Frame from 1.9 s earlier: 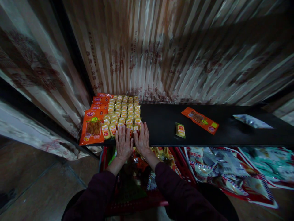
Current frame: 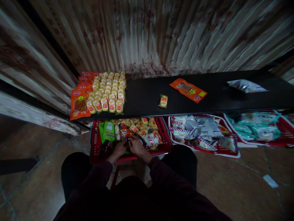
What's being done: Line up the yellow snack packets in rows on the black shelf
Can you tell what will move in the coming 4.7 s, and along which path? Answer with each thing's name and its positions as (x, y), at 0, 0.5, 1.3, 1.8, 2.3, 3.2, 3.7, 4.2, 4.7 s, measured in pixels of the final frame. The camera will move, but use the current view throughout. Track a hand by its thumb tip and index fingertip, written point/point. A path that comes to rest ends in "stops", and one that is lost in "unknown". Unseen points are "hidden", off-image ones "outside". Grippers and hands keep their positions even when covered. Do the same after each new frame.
left hand: (124, 146)/(127, 144) (131, 147)/(133, 148) (139, 149)/(138, 150) (147, 165)/(145, 156) (144, 164)/(144, 161) (147, 165)/(149, 160) (149, 165)/(151, 158) (150, 163)/(150, 158) (149, 163)/(148, 156)
right hand: (130, 142)/(127, 139) (134, 143)/(131, 143) (140, 145)/(136, 145) (147, 148)/(143, 147) (147, 152)/(145, 154) (150, 151)/(147, 154) (146, 150)/(146, 153) (146, 145)/(144, 146) (142, 144)/(140, 145)

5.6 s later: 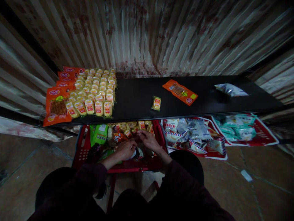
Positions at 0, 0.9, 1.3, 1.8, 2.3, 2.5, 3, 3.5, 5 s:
yellow snack packet with red label: (136, 130) (139, 125) (137, 126) (135, 129) (133, 129) (133, 126) (132, 119) (133, 119) (128, 117)
left hand: (134, 147)/(137, 146) (138, 130)/(138, 126) (137, 132)/(134, 126) (135, 134)/(132, 127) (133, 134)/(131, 126) (131, 131)/(130, 123) (131, 125)/(128, 117) (130, 125)/(130, 117) (127, 120)/(128, 119)
right hand: (139, 133)/(136, 133) (141, 129)/(141, 124) (141, 131)/(140, 124) (139, 133)/(137, 127) (138, 134)/(136, 126) (137, 131)/(136, 123) (135, 125)/(136, 116) (134, 125)/(134, 117) (135, 123)/(131, 118)

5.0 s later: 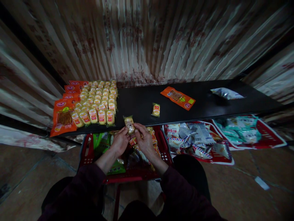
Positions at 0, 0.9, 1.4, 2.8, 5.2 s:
yellow snack packet with red label: (130, 125) (127, 122) (129, 120) (128, 118) (124, 88)
left hand: (129, 128)/(130, 126) (129, 126)/(126, 128) (128, 128)/(126, 125) (125, 127)/(126, 120) (124, 90)/(126, 90)
right hand: (137, 130)/(133, 125) (132, 130)/(129, 124) (130, 127)/(129, 123) (131, 123)/(131, 117) (126, 93)/(127, 90)

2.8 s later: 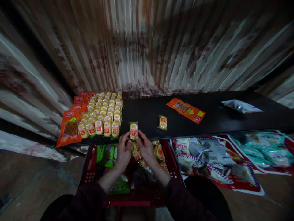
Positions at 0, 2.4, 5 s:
yellow snack packet with red label: (134, 131) (130, 99) (126, 97)
left hand: (130, 141)/(131, 133) (130, 101)/(131, 102) (131, 100)/(132, 101)
right hand: (136, 136)/(136, 130) (131, 104)/(132, 101) (130, 103)/(129, 100)

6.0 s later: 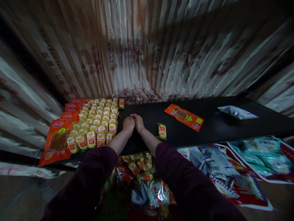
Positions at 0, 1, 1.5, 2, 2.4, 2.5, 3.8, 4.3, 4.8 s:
yellow snack packet with red label: hidden hidden (145, 182) (145, 182) (145, 182) (142, 180) (135, 178) stops
left hand: (131, 118)/(135, 119) (138, 181)/(141, 173) (135, 184)/(136, 178) (136, 184)/(136, 178) (135, 182)/(134, 176) (134, 180)/(133, 175) (129, 176)/(129, 168) (131, 179)/(130, 169) (134, 179)/(133, 168)
right hand: (132, 119)/(129, 116) (142, 171)/(136, 167) (156, 174)/(151, 171) (154, 176)/(149, 172) (152, 173)/(148, 169) (151, 173)/(149, 169) (141, 177)/(138, 172) (141, 178)/(138, 169) (140, 174)/(137, 167)

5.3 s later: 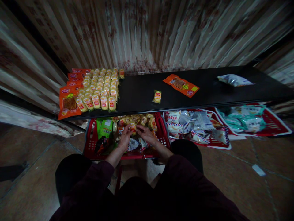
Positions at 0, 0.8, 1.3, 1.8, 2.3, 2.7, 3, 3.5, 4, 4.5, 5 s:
yellow snack packet with red label: (133, 129) (132, 127) (132, 127) (132, 128) (132, 127) (132, 126) (136, 123) (135, 123) (134, 120) (133, 114) (130, 105)
left hand: (132, 133)/(131, 125) (135, 131)/(132, 126) (133, 131)/(131, 127) (132, 132)/(130, 128) (132, 131)/(130, 127) (134, 132)/(130, 126) (135, 130)/(133, 123) (136, 131)/(135, 122) (133, 128)/(131, 121) (131, 124)/(131, 118) (128, 116)/(129, 109)
right hand: (137, 130)/(134, 127) (135, 130)/(133, 125) (136, 130)/(134, 125) (137, 130)/(134, 126) (135, 132)/(133, 127) (137, 131)/(135, 126) (138, 128)/(136, 124) (137, 128)/(135, 123) (138, 123)/(135, 119) (137, 120)/(136, 117) (134, 112)/(134, 109)

